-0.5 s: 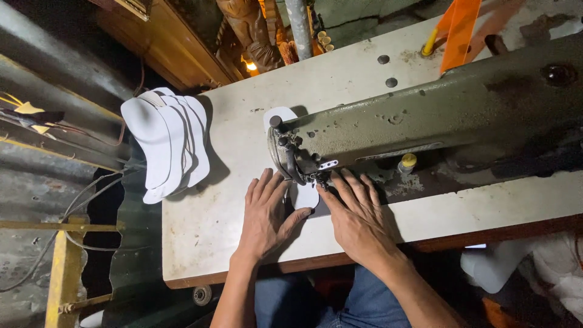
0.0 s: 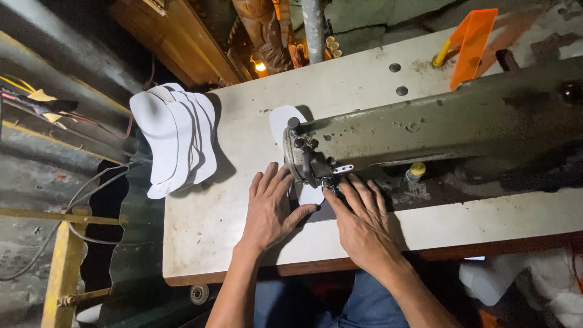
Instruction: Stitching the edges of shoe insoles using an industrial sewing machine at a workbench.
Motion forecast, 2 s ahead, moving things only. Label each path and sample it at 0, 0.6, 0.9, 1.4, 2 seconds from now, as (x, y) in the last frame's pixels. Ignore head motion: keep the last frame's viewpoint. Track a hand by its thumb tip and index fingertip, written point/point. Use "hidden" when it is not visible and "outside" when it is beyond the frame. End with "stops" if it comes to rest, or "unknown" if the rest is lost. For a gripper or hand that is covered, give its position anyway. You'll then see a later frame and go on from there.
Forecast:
white shoe insole: (295, 155) (288, 147) (287, 144) (287, 136) (280, 128)
left hand: (315, 207)/(295, 173) (310, 199)/(297, 162) (308, 194)/(295, 160) (300, 186)/(297, 161) (290, 170)/(295, 148)
right hand: (342, 212)/(326, 190) (339, 211)/(323, 189) (338, 211)/(322, 187) (338, 210)/(322, 188) (330, 214)/(321, 190)

